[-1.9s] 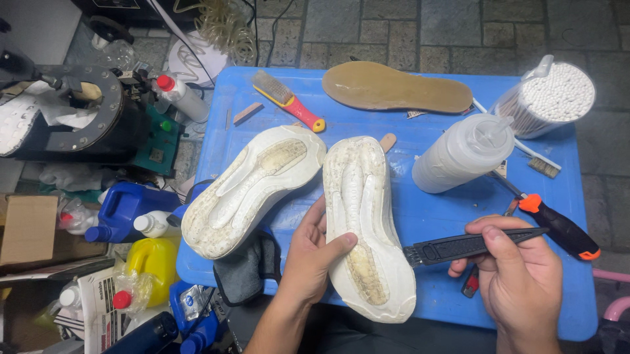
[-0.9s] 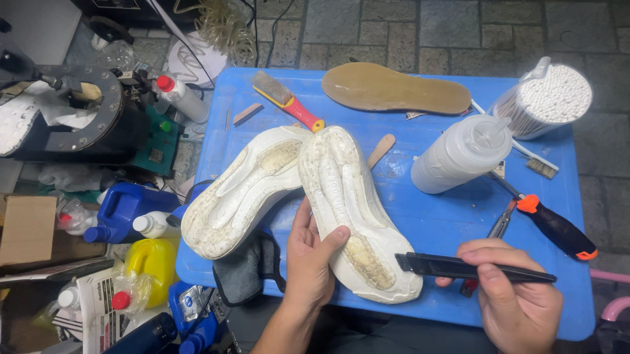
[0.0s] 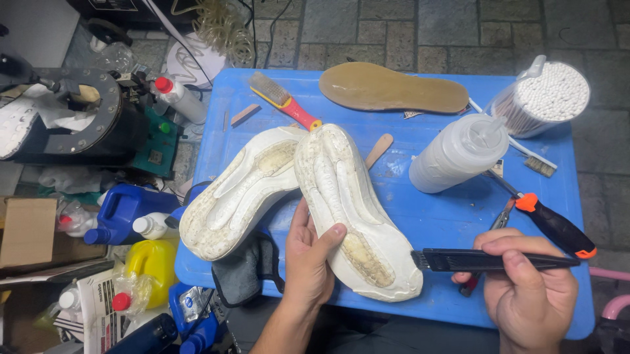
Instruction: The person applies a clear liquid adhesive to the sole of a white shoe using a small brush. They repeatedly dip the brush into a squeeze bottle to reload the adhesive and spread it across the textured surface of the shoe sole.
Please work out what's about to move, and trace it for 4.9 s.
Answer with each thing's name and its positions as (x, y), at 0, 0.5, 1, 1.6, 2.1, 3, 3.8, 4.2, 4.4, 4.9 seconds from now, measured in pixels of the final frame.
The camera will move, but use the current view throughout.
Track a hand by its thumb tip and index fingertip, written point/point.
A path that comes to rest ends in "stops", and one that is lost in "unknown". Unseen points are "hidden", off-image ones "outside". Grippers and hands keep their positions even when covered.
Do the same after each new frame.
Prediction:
white shoe with exposed sole: (351, 214) (348, 211) (348, 211) (352, 212) (355, 213) (349, 205) (338, 203) (336, 204) (333, 205) (343, 217)
small black brush: (492, 261) (487, 268) (497, 270) (492, 255) (481, 246) (503, 261) (511, 273) (498, 276) (506, 258) (443, 290)
left hand: (341, 226)/(322, 188) (340, 225)/(317, 188) (338, 223)/(320, 187) (340, 224)/(326, 187) (343, 225)/(328, 186) (336, 215)/(316, 178) (319, 212)/(303, 180) (314, 213)/(302, 183) (311, 213)/(300, 183) (320, 234)/(310, 198)
right hand: (512, 257)/(493, 254) (499, 269)/(481, 262) (519, 265)/(497, 263) (518, 250)/(498, 247) (509, 241)/(489, 237) (530, 264)/(514, 256) (538, 279)/(519, 270) (532, 288)/(506, 271) (540, 272)/(512, 262) (451, 280)/(432, 254)

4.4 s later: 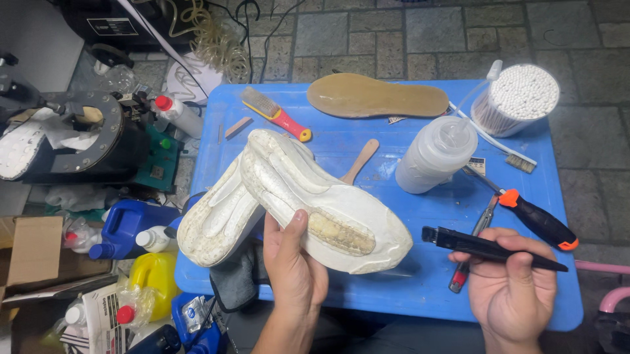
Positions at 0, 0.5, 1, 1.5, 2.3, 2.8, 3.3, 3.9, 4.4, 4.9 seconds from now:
white shoe with exposed sole: (323, 205) (331, 216) (333, 245) (327, 267) (349, 275) (345, 286) (361, 293) (366, 293) (364, 291) (362, 289)
small black brush: (492, 250) (435, 285) (429, 293) (418, 280) (428, 249) (457, 258) (435, 212) (463, 226) (466, 227) (483, 232)
translucent squeeze bottle: (437, 155) (437, 155) (437, 155) (437, 155) (437, 155) (437, 155) (443, 153) (454, 180) (455, 181) (471, 191)
left hand: (300, 213)/(291, 185) (310, 232)/(300, 199) (322, 265)/(299, 231) (314, 308)/(312, 289) (360, 280)/(365, 244) (345, 292)/(341, 248) (360, 297)/(357, 256) (366, 297)/(366, 263) stops
right hand: (524, 261)/(498, 253) (442, 275)/(423, 250) (401, 292)/(407, 252) (394, 265)/(387, 246) (396, 233)/(388, 229) (499, 191)/(415, 207) (465, 155)/(420, 147) (442, 210)/(431, 193) (437, 211)/(433, 195) (454, 218)/(448, 203)

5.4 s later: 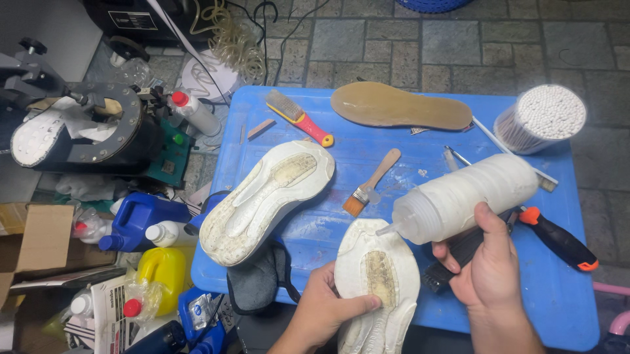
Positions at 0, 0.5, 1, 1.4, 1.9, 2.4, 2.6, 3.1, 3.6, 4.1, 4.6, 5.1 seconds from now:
white shoe with exposed sole: (375, 296) (371, 298) (366, 306) (371, 314) (374, 316) (377, 319) (378, 321) (374, 318) (372, 319) (372, 314) (369, 307) (365, 294)
small black brush: (468, 251) (447, 246) (455, 247) (468, 269) (423, 236) (423, 228) (424, 232) (439, 255) (453, 234) (439, 257) (454, 251) (450, 249)
translucent squeeze bottle: (465, 200) (441, 187) (466, 173) (471, 170) stops
left hand: (377, 303)/(377, 271) (371, 305)/(372, 272) (364, 318)/(368, 286) (369, 334)/(377, 299) (370, 336)/(377, 301) (367, 339)/(379, 307) (366, 343)/(380, 311) (365, 340)/(376, 306) (364, 342)/(375, 305) (366, 338)/(375, 299) (366, 327)/(372, 293) (363, 298)/(366, 269)
right hand: (486, 205)/(455, 199) (475, 183)/(428, 184) (501, 183)/(442, 207) (529, 224)/(460, 236) (415, 250)/(417, 229) (418, 236)/(418, 224) (422, 238)/(419, 222) (433, 269)/(434, 248) (441, 247)/(446, 229) (426, 273)/(430, 253) (440, 264)/(446, 244) (431, 257)/(443, 254)

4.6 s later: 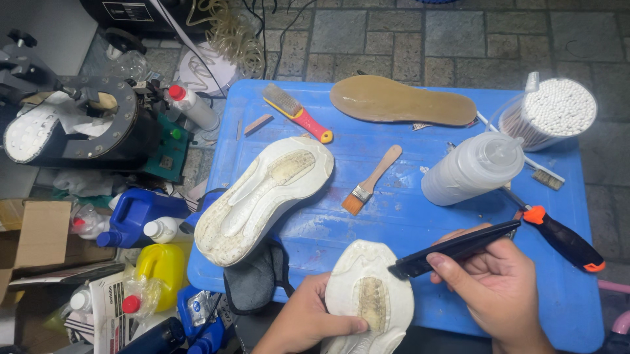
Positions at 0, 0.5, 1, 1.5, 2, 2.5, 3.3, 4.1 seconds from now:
white shoe with exposed sole: (367, 307) (363, 294) (358, 276) (362, 278) (368, 254) (372, 259) (357, 261) (365, 271)
small black brush: (454, 250) (450, 248) (469, 242) (535, 246) (444, 268) (445, 274) (459, 212) (494, 199)
left hand: (364, 328)/(371, 292) (362, 298)/(364, 268) (353, 268)/(357, 245) (352, 253)/(358, 230) (348, 206)/(357, 193) (353, 227)/(346, 200) (351, 249)/(351, 222) (360, 272)/(364, 244)
right hand: (440, 262)/(446, 242) (430, 256)/(442, 254) (455, 250)/(484, 211) (553, 229)/(545, 219) (421, 271)/(412, 246) (423, 279)/(406, 250) (503, 161)/(420, 173) (466, 178)/(460, 166)

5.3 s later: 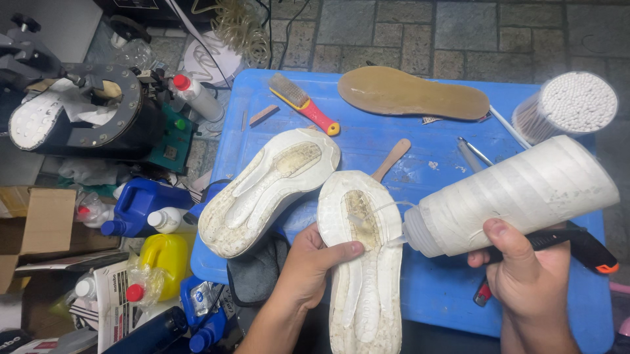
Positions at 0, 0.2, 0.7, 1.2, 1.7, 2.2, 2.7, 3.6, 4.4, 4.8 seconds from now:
white shoe with exposed sole: (362, 261) (362, 258) (360, 252) (358, 243) (358, 242) (354, 258) (349, 280) (356, 287) (358, 276) (363, 278)
small black brush: (527, 244) (527, 247) (517, 259) (519, 273) (483, 263) (466, 248) (489, 293) (435, 289) (432, 294) (431, 280)
translucent squeeze bottle: (510, 198) (505, 204) (495, 218) (495, 234) (465, 229) (472, 191) (480, 173) stops
left hand: (358, 247)/(359, 221) (358, 243)/(359, 218) (356, 230)/(356, 204) (354, 218)/(355, 196) (353, 215)/(355, 196) (351, 242)/(353, 216) (349, 276)/(354, 245) (356, 290)/(362, 256) (360, 269)/(361, 238) (365, 269)/(366, 238)
right hand: (497, 222)/(493, 206) (491, 231)/(490, 208) (479, 243)/(475, 231) (484, 262)/(481, 240) (497, 227)/(461, 221) (496, 186)/(435, 196) (520, 270)/(469, 273) (434, 296)/(419, 267) (428, 298)/(420, 272) (424, 280)/(424, 255)

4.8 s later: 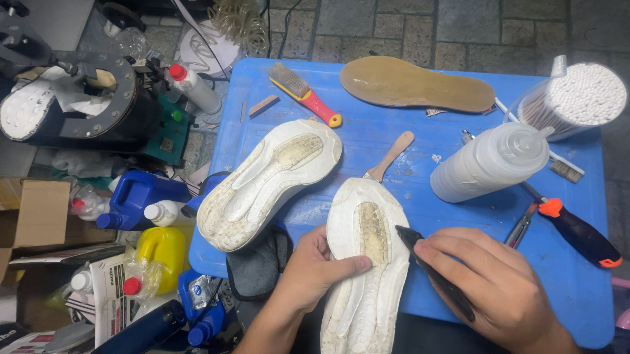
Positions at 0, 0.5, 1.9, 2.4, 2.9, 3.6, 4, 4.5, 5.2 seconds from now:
white shoe with exposed sole: (365, 270) (370, 268) (372, 259) (372, 259) (371, 253) (370, 246) (371, 246) (373, 237) (373, 232)
small black brush: (435, 272) (472, 241) (454, 282) (460, 284) (419, 293) (410, 293) (414, 283) (414, 281) (416, 302)
left hand: (367, 262)/(368, 231) (370, 258)/(369, 227) (375, 243)/(375, 217) (376, 242)/(375, 215) (375, 233)/(375, 205) (373, 224)/(374, 199) (372, 224)/(375, 199) (372, 214)/(375, 190) (372, 210)/(374, 186)
right hand: (427, 273)/(428, 246) (440, 245)/(478, 219) (457, 292)/(435, 277) (458, 297)/(442, 275) (456, 343)/(431, 310) (448, 345)/(442, 324) (454, 333)/(438, 307) (451, 338)/(439, 313) (451, 344)/(447, 327)

